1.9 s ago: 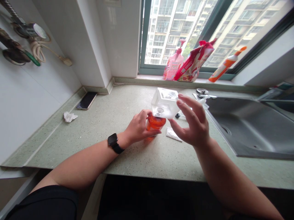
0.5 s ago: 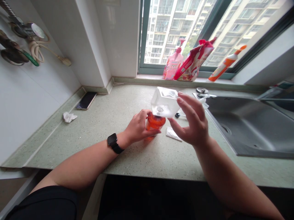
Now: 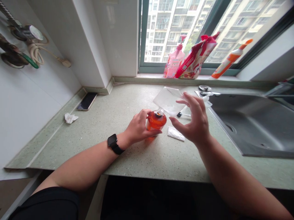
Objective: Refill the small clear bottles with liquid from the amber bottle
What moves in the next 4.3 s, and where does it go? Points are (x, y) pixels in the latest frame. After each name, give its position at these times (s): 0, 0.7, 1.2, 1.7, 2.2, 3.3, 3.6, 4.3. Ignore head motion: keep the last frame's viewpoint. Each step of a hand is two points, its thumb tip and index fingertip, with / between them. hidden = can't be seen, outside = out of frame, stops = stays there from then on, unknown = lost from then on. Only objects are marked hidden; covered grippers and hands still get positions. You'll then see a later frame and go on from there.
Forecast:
amber bottle: (156, 123) (156, 123) (161, 133) stops
small clear square bottle: (169, 101) (169, 102) (168, 100) (152, 108) (145, 105) (144, 108) (146, 109) (148, 112)
white pump head with tube: (186, 116) (186, 116) (186, 116) (186, 116) hidden (178, 112) (181, 109) (171, 112)
left hand: (162, 134)/(153, 114) (160, 135)/(152, 113) (161, 149)/(160, 121) (154, 119)/(145, 102) (148, 114)/(139, 101) (150, 117)/(143, 100) (150, 117)/(145, 101) (153, 119)/(152, 104)
right hand: (170, 118)/(184, 94) (173, 110)/(176, 101) (176, 106)/(174, 104) (161, 112)/(157, 109) (186, 106)/(185, 101) (172, 116)/(170, 111) (175, 114)/(177, 107) (163, 115)/(164, 112)

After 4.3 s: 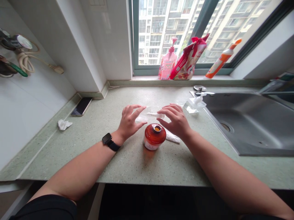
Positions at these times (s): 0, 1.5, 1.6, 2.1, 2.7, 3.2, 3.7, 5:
white pump head with tube: (160, 116) (155, 117) (155, 117) (157, 116) (157, 117) (157, 117) (157, 115) (149, 108)
left hand: (147, 122)/(145, 107) (150, 124)/(148, 109) (150, 124)/(148, 109) (149, 124)/(149, 110) (149, 124)/(150, 110) (148, 123)/(150, 110) (148, 122)/(149, 109) (144, 120)/(152, 112)
right hand: (157, 118)/(158, 115) (155, 119)/(153, 117) (154, 120)/(154, 116) (154, 120)/(155, 116) (154, 119)/(155, 116) (154, 119)/(155, 117) (153, 118)/(154, 115) (152, 115)/(152, 119)

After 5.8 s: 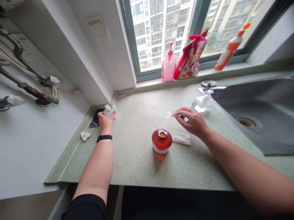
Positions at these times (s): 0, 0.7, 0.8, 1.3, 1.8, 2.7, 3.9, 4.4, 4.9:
small clear square bottle: (201, 106) (201, 106) (202, 104) (205, 98) (158, 112) (151, 113) stops
white pump head with tube: (206, 97) (206, 97) (208, 95) (212, 91) (160, 105) (155, 109) (161, 112) (161, 110) (158, 110)
left hand: (114, 113)/(104, 114) (110, 109)/(103, 109) (114, 111)/(109, 109) (138, 116)/(136, 112) (148, 123)/(144, 112) (154, 120)/(149, 108) (156, 122)/(148, 109) (155, 120)/(147, 108) (154, 119)/(146, 108)
right hand: (175, 116)/(173, 118) (208, 98)/(217, 94) (197, 104)/(210, 97) (200, 100)/(216, 90) (159, 118)/(161, 102) (154, 119)/(154, 107) (158, 114)/(159, 100) (156, 114)/(161, 99) (160, 109)/(164, 99)

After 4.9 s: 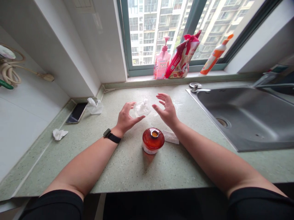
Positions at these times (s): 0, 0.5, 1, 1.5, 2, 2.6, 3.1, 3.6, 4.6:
white pump head with tube: (150, 106) (151, 109) (152, 108) (158, 100) (159, 96) (157, 97) (162, 99) (163, 105) (192, 112)
right hand: (152, 106)/(157, 96) (144, 114)/(148, 102) (145, 113)/(147, 108) (151, 106)/(151, 101) (155, 102)/(155, 97) (152, 103)/(154, 93) (159, 105)/(159, 88) (160, 109)/(159, 105) (188, 115)/(186, 112)

